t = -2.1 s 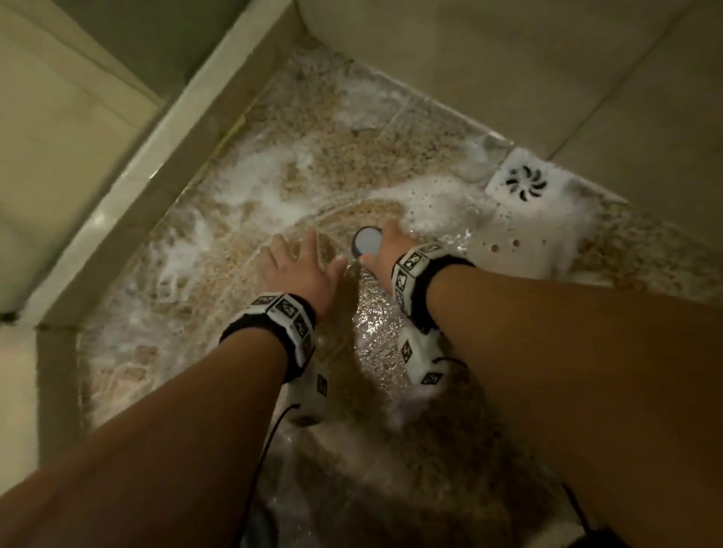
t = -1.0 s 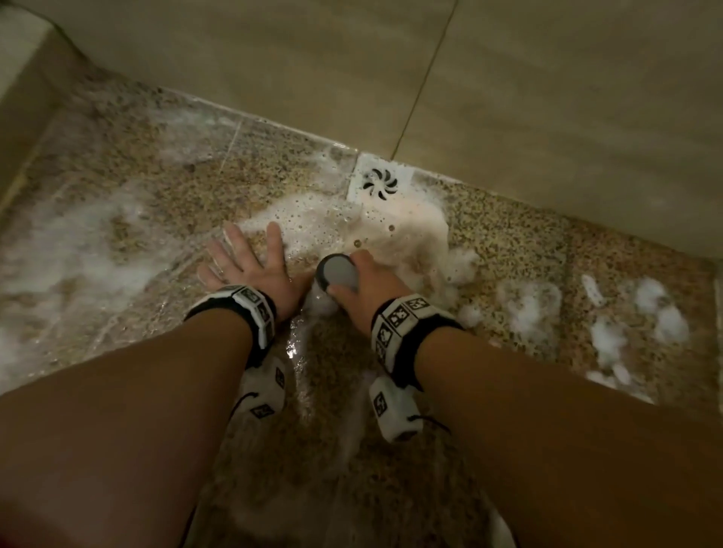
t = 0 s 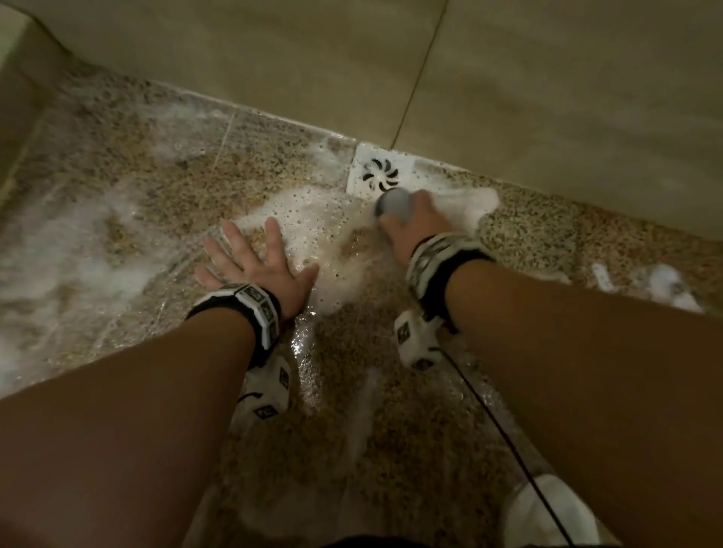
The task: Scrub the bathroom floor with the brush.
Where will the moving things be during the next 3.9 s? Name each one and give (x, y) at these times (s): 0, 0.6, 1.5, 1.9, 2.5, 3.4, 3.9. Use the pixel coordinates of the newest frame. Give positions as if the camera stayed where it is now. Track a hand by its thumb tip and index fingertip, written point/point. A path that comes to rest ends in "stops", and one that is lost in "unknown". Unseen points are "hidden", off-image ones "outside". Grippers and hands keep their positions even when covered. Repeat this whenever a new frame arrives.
grey and black oval scrub brush: (395, 210) (374, 226) (404, 183) (496, 188) (453, 188) (431, 237) (383, 262)
left hand: (320, 261)/(269, 221) (318, 260)/(268, 220) (320, 262)/(272, 220) (320, 260)/(270, 219) (319, 260)/(269, 219) (318, 260)/(268, 220) (300, 259)/(273, 222)
right hand: (394, 215)/(409, 207) (369, 230)/(387, 213) (401, 190)/(416, 172) (482, 191)/(491, 194) (448, 197)/(468, 184) (411, 246)/(435, 212) (379, 273)/(377, 233)

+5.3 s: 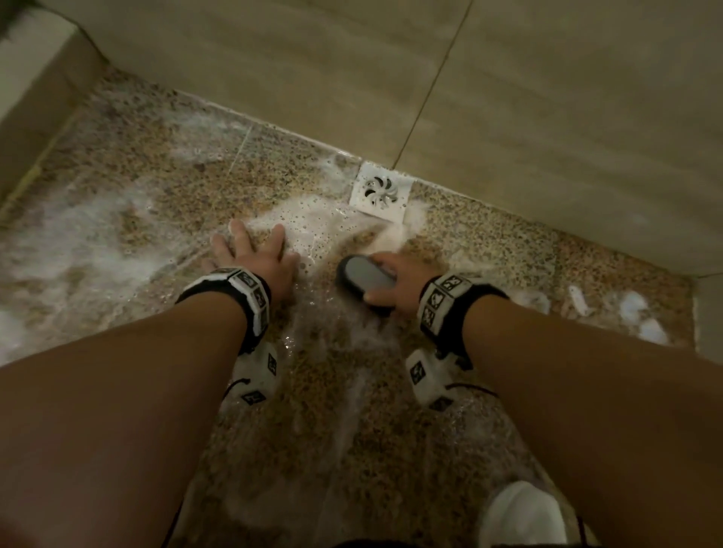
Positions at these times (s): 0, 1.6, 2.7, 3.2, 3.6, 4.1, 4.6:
grey and black oval scrub brush: (367, 281) (493, 228) (478, 289) (457, 302) (457, 302) (498, 318) (498, 275)
left hand: (296, 250)/(280, 226) (354, 194)/(300, 168) (406, 250)/(331, 199) (408, 248)/(331, 194) (402, 247)/(329, 195) (397, 255)/(329, 196) (415, 196)/(365, 133)
right hand: (365, 294)/(372, 257) (485, 226)/(510, 233) (469, 289)/(496, 287) (496, 304)/(517, 298) (413, 279)/(443, 247) (503, 298)/(525, 307) (483, 306)/(501, 296)

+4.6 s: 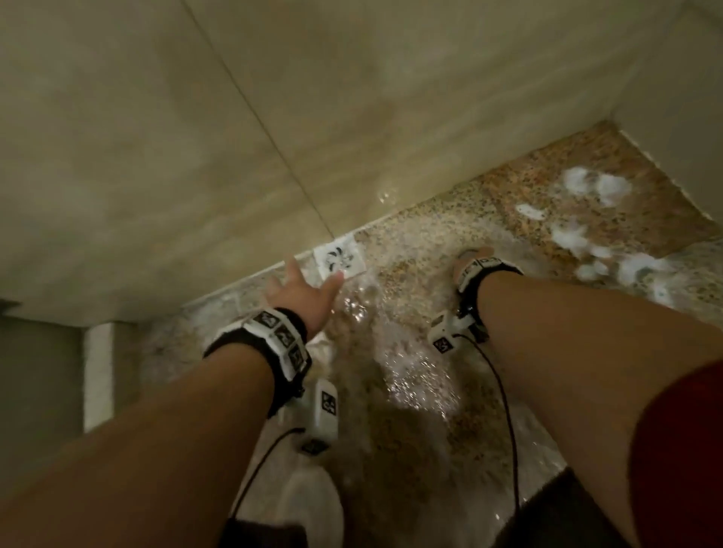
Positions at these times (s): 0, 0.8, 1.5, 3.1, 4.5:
grey and black oval scrub brush: (450, 248) (415, 208) (364, 233) (451, 203) (436, 332)
left hand: (336, 268)/(285, 255) (363, 296)/(293, 292) (363, 304)/(290, 296) (366, 303)/(292, 298) (434, 274)/(407, 236)
right hand: (456, 278)/(467, 258) (405, 210)/(429, 208) (363, 233)/(382, 226) (447, 206)/(467, 200) (429, 335)/(447, 331)

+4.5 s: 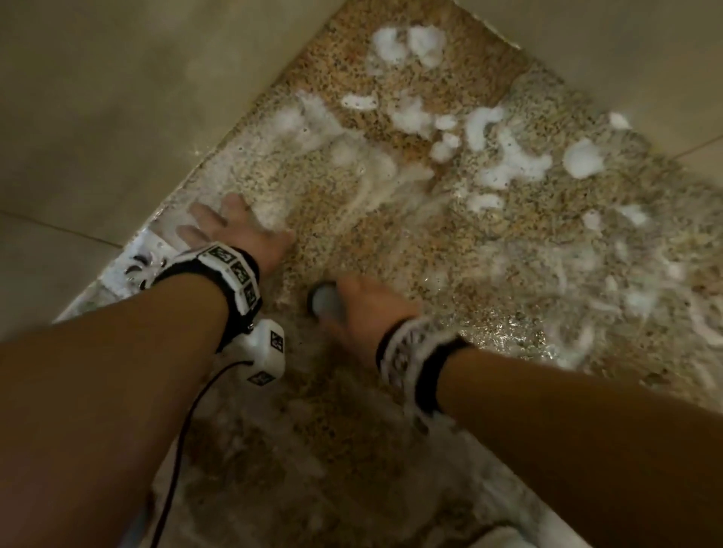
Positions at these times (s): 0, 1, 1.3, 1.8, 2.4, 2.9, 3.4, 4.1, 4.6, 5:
grey and black oval scrub brush: (329, 304) (474, 223) (384, 251) (446, 211) (437, 193) (435, 193) (468, 282) (491, 312) (521, 329) (462, 328)
left hand: (292, 230)/(232, 196) (338, 254)/(290, 180) (334, 253)/(290, 180) (325, 260)/(283, 205) (280, 294)/(241, 288) (344, 233)/(332, 262) (389, 250)/(356, 242) (374, 285)/(385, 203) (374, 282)/(387, 202) (371, 279)/(384, 204)
right hand: (323, 313)/(340, 292) (458, 219)/(487, 222) (375, 255)/(400, 243) (433, 209)/(463, 205) (423, 194)/(460, 173) (426, 191)/(454, 181) (454, 282)/(481, 281) (477, 309)/(498, 317) (507, 321)/(530, 335) (452, 327)/(475, 326)

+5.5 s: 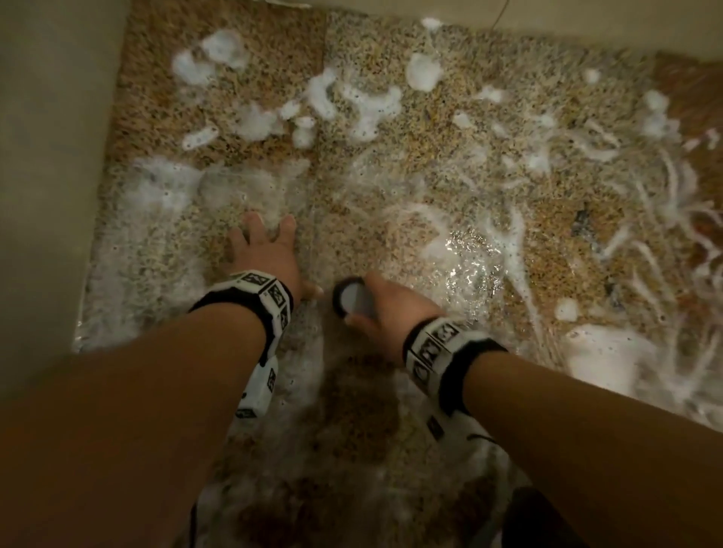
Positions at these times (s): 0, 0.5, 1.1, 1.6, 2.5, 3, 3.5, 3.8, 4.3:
grey and black oval scrub brush: (356, 301) (347, 308) (344, 311) (479, 294) (501, 336) (477, 286) (530, 246) (522, 270) (459, 260)
left hand: (307, 288)/(285, 213) (317, 287)/(284, 214) (321, 290)/(283, 214) (316, 293)/(282, 214) (427, 314)/(390, 220) (421, 320)/(387, 221) (424, 320)/(388, 222) (425, 321)/(387, 222) (414, 314)/(385, 222)
right hand: (349, 315)/(364, 288) (341, 322)/(358, 300) (336, 322)/(358, 305) (464, 289)/(487, 293) (496, 336)/(516, 334) (473, 288)/(489, 282) (522, 247)/(531, 258) (516, 268)/(533, 264) (454, 265)/(470, 256)

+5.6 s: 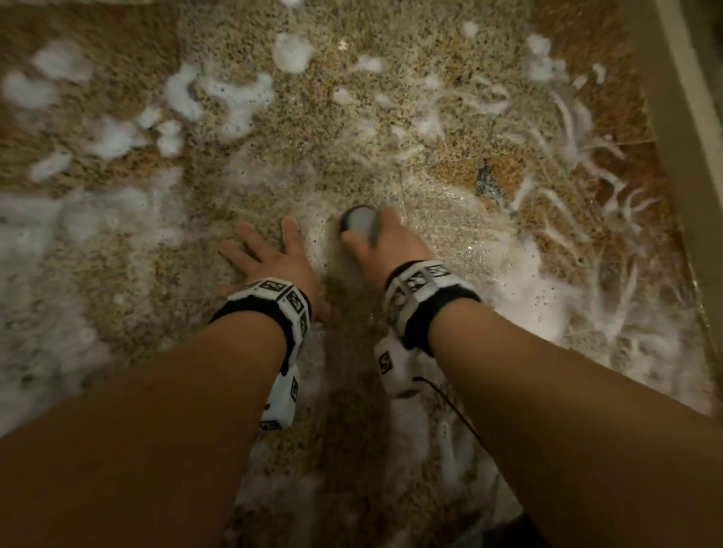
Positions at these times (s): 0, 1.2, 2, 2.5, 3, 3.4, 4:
grey and black oval scrub brush: (360, 227) (362, 171) (417, 176) (615, 301) (550, 234) (651, 315) (667, 304)
left hand: (324, 308)/(282, 218) (298, 317)/(266, 242) (397, 214)/(354, 178) (513, 286)/(453, 205) (516, 292)/(460, 204) (523, 298)/(461, 206) (526, 296)/(463, 205)
right hand: (350, 229)/(374, 220) (346, 174)/(371, 157) (411, 177)/(433, 165) (616, 285)/(631, 302) (548, 229)/(566, 233) (652, 297)/(663, 315) (668, 286)/(670, 305)

